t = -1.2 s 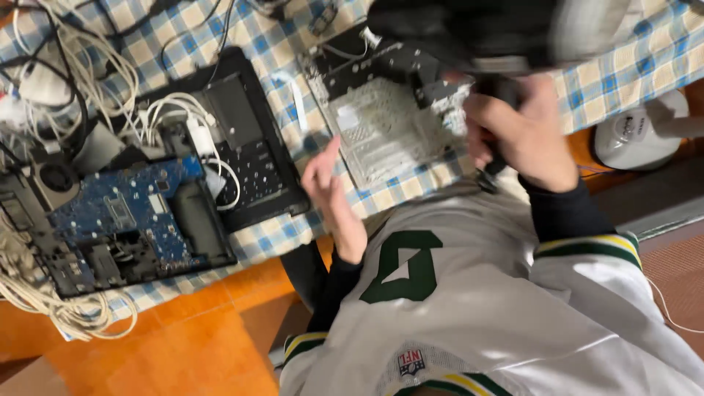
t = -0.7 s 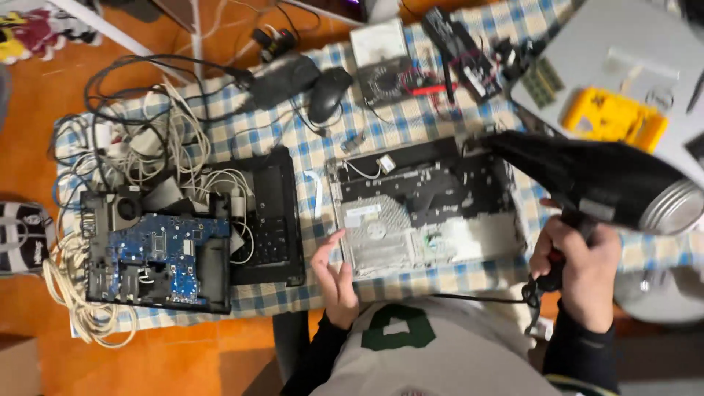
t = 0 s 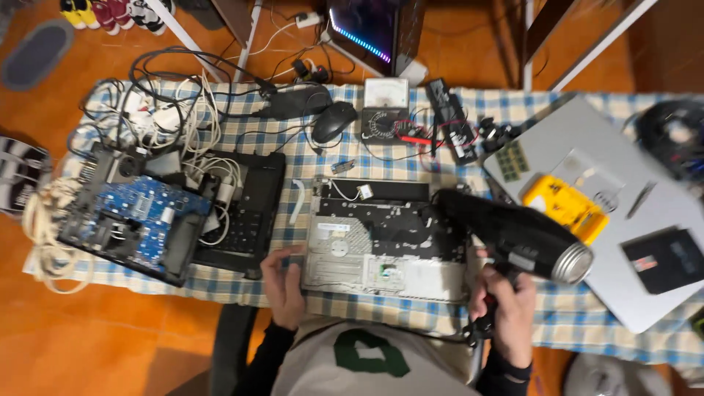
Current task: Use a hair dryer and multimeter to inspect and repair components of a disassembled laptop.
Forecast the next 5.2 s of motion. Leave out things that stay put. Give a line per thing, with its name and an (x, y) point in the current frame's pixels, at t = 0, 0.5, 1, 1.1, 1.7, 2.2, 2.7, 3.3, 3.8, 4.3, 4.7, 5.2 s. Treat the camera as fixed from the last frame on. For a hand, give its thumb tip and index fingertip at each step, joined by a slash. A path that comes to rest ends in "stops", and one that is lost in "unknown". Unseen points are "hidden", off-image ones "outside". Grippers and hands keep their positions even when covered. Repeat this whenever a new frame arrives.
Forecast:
black hair dryer: (517, 236) (412, 236) (562, 224) (568, 237) (556, 224) (566, 244) (549, 248) (554, 249) (552, 243) (554, 245) (560, 248) (560, 250)
left hand: (292, 262)/(287, 250) (209, 244)/(203, 230) (350, 241)/(342, 233) (363, 250)/(355, 241) (348, 265)/(339, 253) (331, 263)/(327, 256) (348, 262)/(328, 249) (350, 257)/(329, 245) (348, 253)/(331, 242) (348, 252)/(334, 244) stops
right hand: (488, 269)/(479, 254) (398, 270)/(392, 261) (527, 261)/(526, 261) (534, 272)/(529, 264) (520, 257)/(515, 237) (523, 278)/(516, 254) (511, 280)/(504, 256) (513, 281)/(505, 257) (510, 276)/(503, 253) (513, 277)/(505, 256) (518, 279)/(510, 255) (517, 281)/(508, 257)

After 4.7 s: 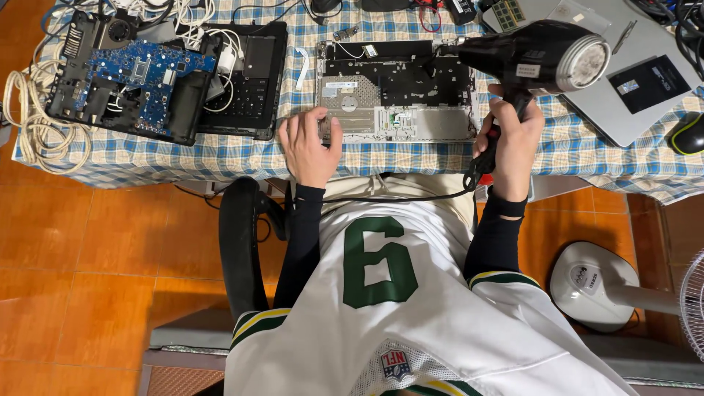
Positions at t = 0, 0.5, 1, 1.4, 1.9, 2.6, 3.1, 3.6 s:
black hair dryer: (533, 57) (533, 57) (526, 57) (526, 57) (534, 64) (555, 109) (434, 119) (408, 54)
left hand: (335, 120)/(324, 113) (334, 120)/(324, 112) (334, 119)/(324, 111) (335, 119)/(326, 111) (339, 119)/(328, 111) (335, 121)/(328, 108) (293, 126)/(301, 106) (327, 140)/(328, 123)
right hand: (498, 101)/(489, 90) (497, 101)/(488, 89) (492, 101)/(484, 92) (492, 101)/(483, 91) (501, 109)/(495, 101) (530, 154)/(518, 146) (435, 164)/(429, 166) (410, 106)/(398, 96)

